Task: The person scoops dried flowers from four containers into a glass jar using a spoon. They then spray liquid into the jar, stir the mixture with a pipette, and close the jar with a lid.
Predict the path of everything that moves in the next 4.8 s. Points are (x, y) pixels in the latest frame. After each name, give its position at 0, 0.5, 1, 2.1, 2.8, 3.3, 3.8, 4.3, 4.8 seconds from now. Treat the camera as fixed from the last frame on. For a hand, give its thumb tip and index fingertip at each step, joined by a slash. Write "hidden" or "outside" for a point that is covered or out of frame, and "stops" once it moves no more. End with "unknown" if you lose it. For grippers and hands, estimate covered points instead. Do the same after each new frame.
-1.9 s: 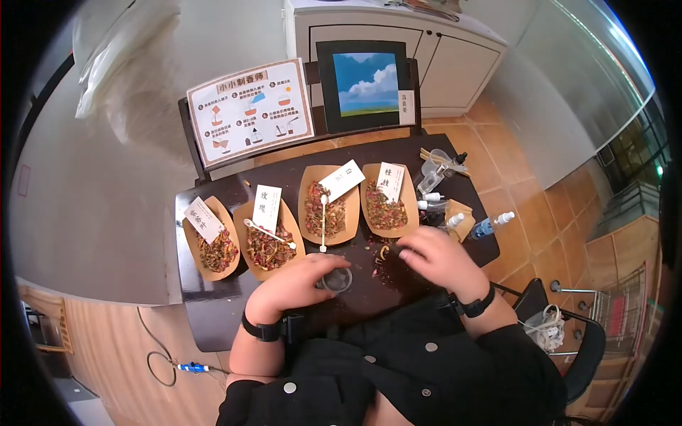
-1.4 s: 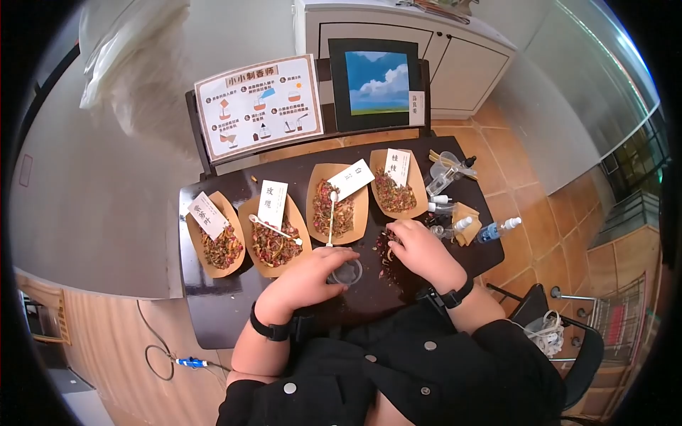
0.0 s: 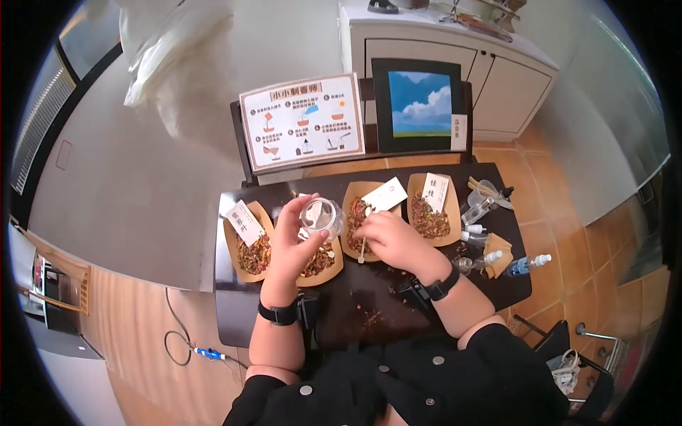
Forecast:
small glass jar: (321, 217) (329, 222) (322, 223) (326, 230) stops
small white spoon: (364, 236) (368, 231) (395, 210) (397, 196) (371, 215) (378, 217) (379, 207) (387, 211) (374, 223)
white label card reading 白芷: (385, 196) (385, 196) (382, 191) (375, 177) stops
left hand: (326, 232)/(309, 195) (333, 238)/(321, 201) (327, 237)/(310, 201) (329, 245)/(321, 208) stops
right hand: (371, 239)/(357, 236) (372, 253)/(366, 251) (386, 212)/(390, 211) (402, 201)/(402, 196) (386, 221)/(385, 219) (389, 215)/(387, 215) (400, 203)/(399, 199) (404, 215)/(404, 211) (386, 220)/(385, 217)

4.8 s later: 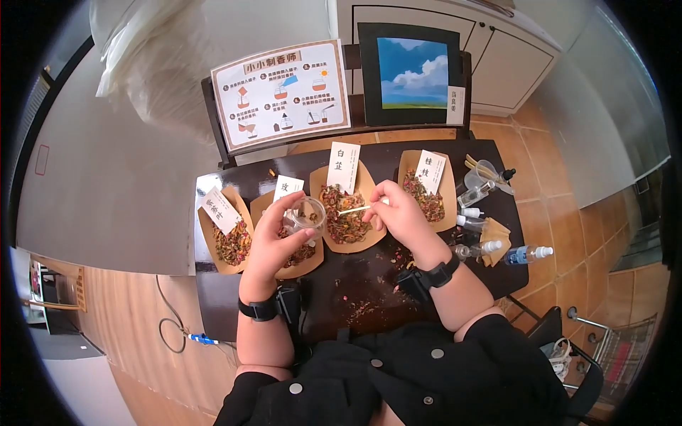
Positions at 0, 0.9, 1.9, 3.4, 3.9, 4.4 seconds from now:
small white spoon: (359, 209) (399, 179) (412, 184) (341, 216) (412, 182) (401, 174)
left hand: (309, 233)/(299, 195) (313, 235)/(302, 196) (314, 236)/(302, 197) (321, 240)/(312, 200) (316, 237)/(307, 198) (316, 238)/(307, 198)
right hand: (373, 205)/(372, 201) (417, 191)/(417, 187) (422, 179)/(423, 177) (377, 221)/(372, 217) (427, 173)/(425, 173) (420, 171)/(417, 168)

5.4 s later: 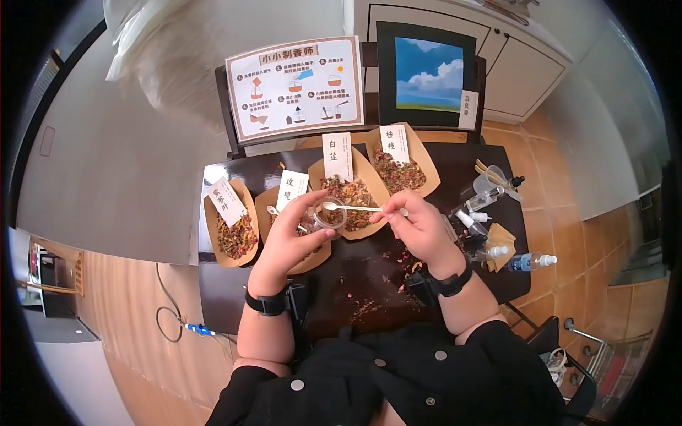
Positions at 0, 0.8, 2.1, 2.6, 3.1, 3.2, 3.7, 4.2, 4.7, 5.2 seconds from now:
small glass jar: (327, 214) (271, 207) (251, 208) (267, 220) (242, 203) (243, 202) (245, 204) (247, 205) (275, 222) (248, 204)
small white spoon: (357, 209) (427, 182) (308, 233) (299, 218) (293, 264) (299, 254) (310, 244) (304, 238) (301, 231) (308, 250)
left hand: (332, 234)/(324, 194) (277, 226)/(256, 178) (260, 223)/(244, 190) (274, 237)/(263, 199) (247, 214)/(227, 186) (248, 215)/(229, 187) (253, 214)/(235, 189) (254, 216)/(237, 189) (276, 239)/(269, 200) (254, 217)/(238, 187)
right hand: (389, 212)/(386, 210) (447, 181)/(446, 180) (329, 225)/(328, 223) (319, 222)/(318, 218) (315, 268)/(312, 262) (319, 260)/(316, 254) (328, 243)/(326, 240) (329, 233)/(327, 231) (329, 244)/(323, 241) (329, 255)/(327, 252)

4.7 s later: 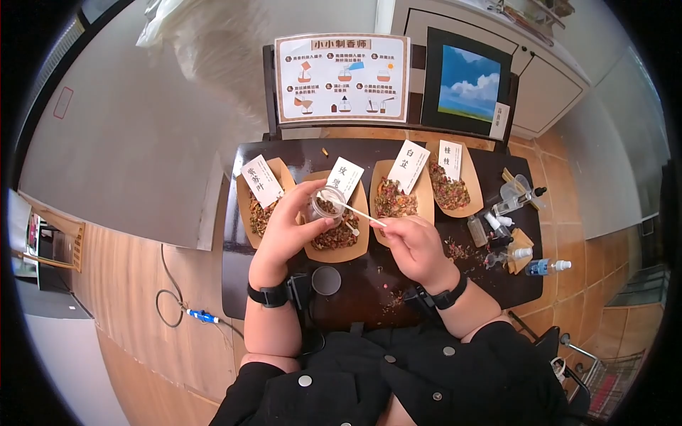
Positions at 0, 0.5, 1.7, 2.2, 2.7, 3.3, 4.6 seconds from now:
small glass jar: (326, 206) (297, 186) (303, 189) (318, 201) (227, 188) (254, 186) (275, 186)
small white spoon: (362, 215) (361, 236) (349, 228) (353, 206) (298, 212) (299, 215) (291, 193)
left hand: (325, 224)/(322, 182) (303, 199)/(286, 166) (310, 201)/(294, 169) (324, 218)/(314, 177) (231, 187)/(205, 181) (255, 182)/(239, 170) (283, 192)/(266, 166)
right hand: (388, 231)/(385, 226) (381, 243)/(379, 239) (374, 223)/(372, 221) (372, 211)/(367, 207) (314, 213)/(312, 207) (314, 211)/(313, 207) (313, 203)/(312, 195)

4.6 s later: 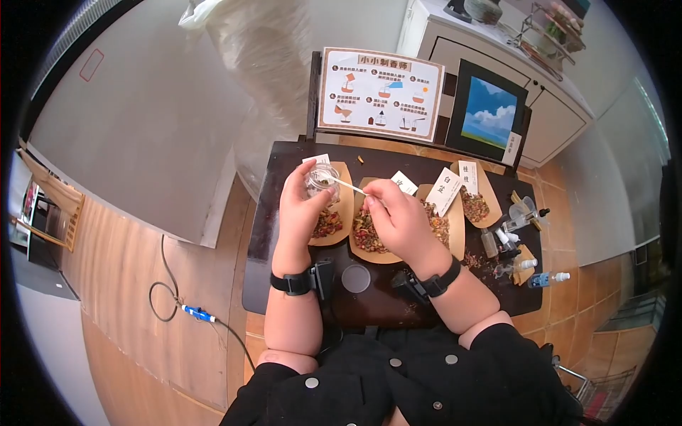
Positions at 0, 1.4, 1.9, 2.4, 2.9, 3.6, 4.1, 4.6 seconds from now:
small glass jar: (322, 182) (313, 181) (311, 179) (337, 188) (311, 182) (319, 182) stops
small white spoon: (351, 187) (344, 229) (376, 190) (377, 187) (357, 217) (347, 228) (347, 227) (380, 189)
left hand: (330, 189)/(315, 163) (319, 181)/(300, 164) (319, 182)/(301, 161) (348, 198)/(337, 166) (314, 180)/(297, 164) (322, 183)/(308, 164) stops
right hand: (371, 198)/(370, 192) (361, 224)/(358, 220) (406, 195)/(405, 190) (402, 206)/(399, 194) (375, 218)/(372, 213) (364, 226)/(360, 223) (365, 222)/(362, 223) (410, 191)/(406, 186)

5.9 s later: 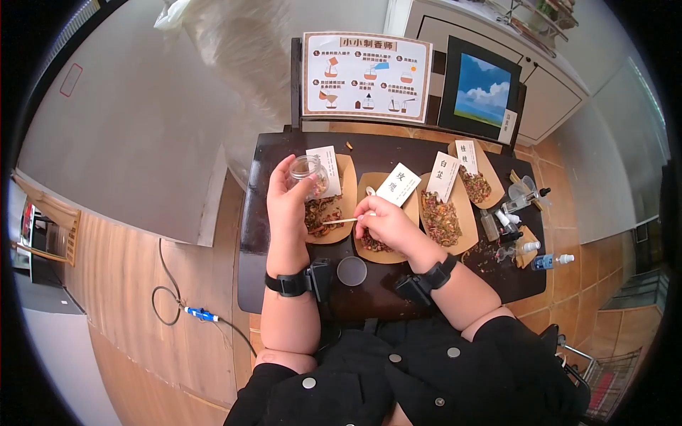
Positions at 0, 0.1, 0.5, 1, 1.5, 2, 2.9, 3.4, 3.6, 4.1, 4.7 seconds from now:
small glass jar: (308, 175) (308, 175) (302, 171) (322, 173) (308, 175) (311, 175) (327, 177) (304, 166) (278, 165) (303, 172) (309, 173)
small white spoon: (342, 220) (342, 219) (361, 185) (371, 175) (346, 222) (341, 226) (370, 173) (434, 166) (387, 203) (352, 216) (340, 227)
left hand: (312, 176)/(296, 156) (312, 176)/(296, 156) (309, 175)/(288, 153) (334, 185)/(319, 153) (312, 176)/(295, 156) (317, 177)/(298, 156) (336, 187)/(321, 156) (316, 180)/(280, 151) (287, 172)/(255, 155) (303, 172)/(286, 156) (307, 173)/(293, 156)
right hand: (359, 217)/(354, 216) (361, 216)/(357, 215) (391, 186)/(387, 183) (400, 192)/(394, 187) (369, 218)/(362, 219) (363, 222)/(358, 220) (403, 178)/(397, 174) (462, 187)/(459, 180) (417, 207)/(413, 200) (374, 221)/(370, 218) (361, 226)/(356, 224)

